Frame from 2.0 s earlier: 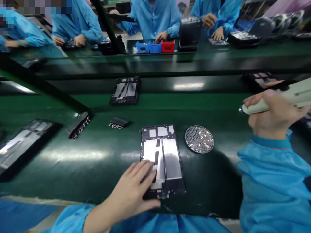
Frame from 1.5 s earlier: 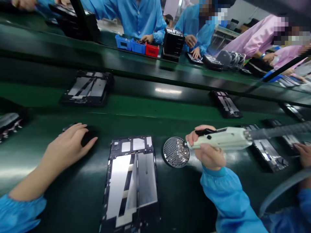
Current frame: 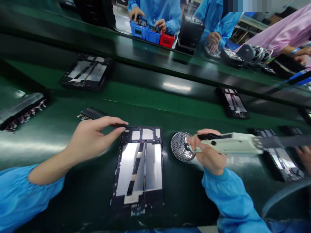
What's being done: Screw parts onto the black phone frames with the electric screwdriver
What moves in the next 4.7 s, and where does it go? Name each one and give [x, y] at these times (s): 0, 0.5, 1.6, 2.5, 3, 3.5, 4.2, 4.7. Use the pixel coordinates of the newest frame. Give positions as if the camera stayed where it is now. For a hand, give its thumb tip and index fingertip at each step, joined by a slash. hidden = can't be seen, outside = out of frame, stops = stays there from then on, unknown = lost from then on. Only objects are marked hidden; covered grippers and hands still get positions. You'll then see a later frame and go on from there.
pale green electric screwdriver: [226, 144] [258, 150] [208, 142] [180, 137] [177, 141] [165, 143] [167, 145] [172, 146]
small black wired part: [120, 125] [155, 130] hidden hidden hidden hidden hidden hidden
left hand: [124, 126]/[126, 123] [160, 130]/[160, 132] [164, 166]/[164, 149] [165, 164]/[164, 148] [162, 158]/[162, 151] [161, 155]/[161, 155] stops
right hand: [201, 142]/[203, 134] [221, 142]/[224, 133] [183, 138]/[184, 129] [168, 137]/[165, 129] [170, 142]/[167, 133] [161, 144]/[155, 137] [163, 146]/[158, 137] [167, 147]/[163, 138]

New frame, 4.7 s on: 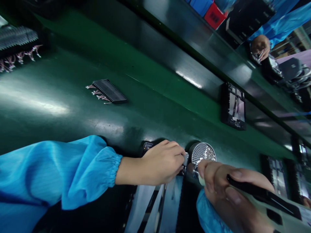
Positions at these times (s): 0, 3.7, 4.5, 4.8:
pale green electric screwdriver: [265, 206] outside [272, 179] [273, 179]
left hand: [181, 166]/[181, 164] [181, 186]/[178, 184] [173, 170]/[178, 155] [173, 171]/[178, 155]
right hand: [232, 187]/[240, 179] outside [237, 163]/[242, 158] [237, 163]/[241, 157]

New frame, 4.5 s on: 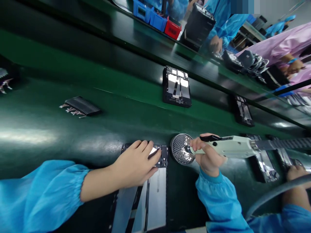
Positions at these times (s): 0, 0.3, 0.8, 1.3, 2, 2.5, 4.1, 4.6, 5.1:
pale green electric screwdriver: [226, 147] [226, 147] [227, 148] [214, 177] [189, 168] [190, 169] hidden hidden hidden
black phone frame: [142, 191] [142, 191] [142, 191] [142, 191] [142, 191] [142, 191] [149, 203] [128, 187] [80, 37]
left hand: [155, 166]/[159, 151] [156, 166]/[159, 151] [156, 166]/[159, 150] [159, 168]/[160, 150] [159, 168]/[159, 152] [159, 167]/[159, 151] [145, 198]/[153, 177] [59, 217]/[98, 182] [80, 67]/[80, 54]
right hand: [202, 143]/[204, 137] [202, 143]/[204, 137] [200, 142]/[201, 138] [185, 169]/[186, 157] [170, 159]/[169, 152] [170, 160]/[170, 156] unknown

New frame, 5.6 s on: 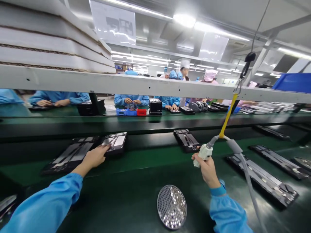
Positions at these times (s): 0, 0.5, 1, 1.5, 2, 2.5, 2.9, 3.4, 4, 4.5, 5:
pale green electric screwdriver: [203, 155] [210, 169] [178, 189] [174, 187] [175, 188] [181, 188] [192, 181] [189, 179] [157, 186] [154, 187] [155, 190]
black phone frame: [113, 142] outside outside stops
small black wired part: hidden hidden hidden hidden [85, 198] [118, 197] [144, 190] [148, 203] hidden hidden hidden
left hand: [103, 158]/[113, 146] outside [89, 206]/[82, 203] [89, 205]/[85, 206] [87, 205]/[86, 203] [119, 199]/[122, 194] [147, 188]/[149, 190] [149, 215]/[150, 197] outside/[154, 214] outside/[153, 214] outside/[153, 217]
right hand: [195, 155]/[197, 152] [190, 168]/[193, 161] [165, 197]/[164, 188] [161, 197]/[160, 187] [161, 197]/[160, 188] [166, 196]/[164, 182] [176, 188]/[174, 176] [175, 184]/[173, 172] [148, 194]/[145, 185] [148, 195]/[145, 185] [147, 196]/[145, 190]

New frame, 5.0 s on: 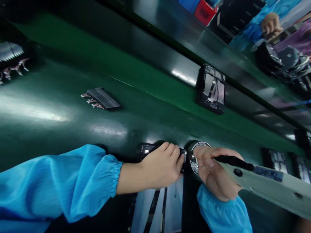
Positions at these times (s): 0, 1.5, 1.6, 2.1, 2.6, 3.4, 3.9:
pale green electric screwdriver: [258, 181] [285, 205] [304, 218] [262, 210] [258, 211] [263, 208] outside
left hand: [184, 173]/[181, 155] [182, 176]/[183, 155] [182, 176]/[183, 154] [182, 176]/[183, 153] [183, 176]/[182, 154] [179, 176]/[180, 154] [179, 177]/[183, 163]
right hand: [209, 159]/[216, 155] [232, 176]/[243, 168] [237, 181]/[250, 173] [211, 181]/[220, 172] [210, 179]/[217, 172] [208, 179]/[215, 176] [290, 194]/outside

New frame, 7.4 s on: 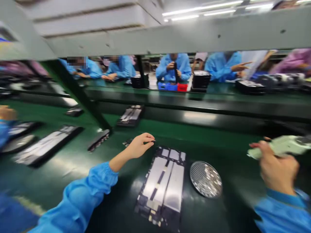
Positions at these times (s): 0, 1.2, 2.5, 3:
pale green electric screwdriver: [277, 147] [263, 176] [214, 170] [199, 159]
left hand: [153, 142]/[155, 144] [183, 186]/[187, 172] [187, 193]/[187, 175] [188, 193]/[188, 176]
right hand: [259, 141]/[262, 144] [231, 167]/[234, 160] [199, 170]/[198, 162] [191, 162]/[188, 153]

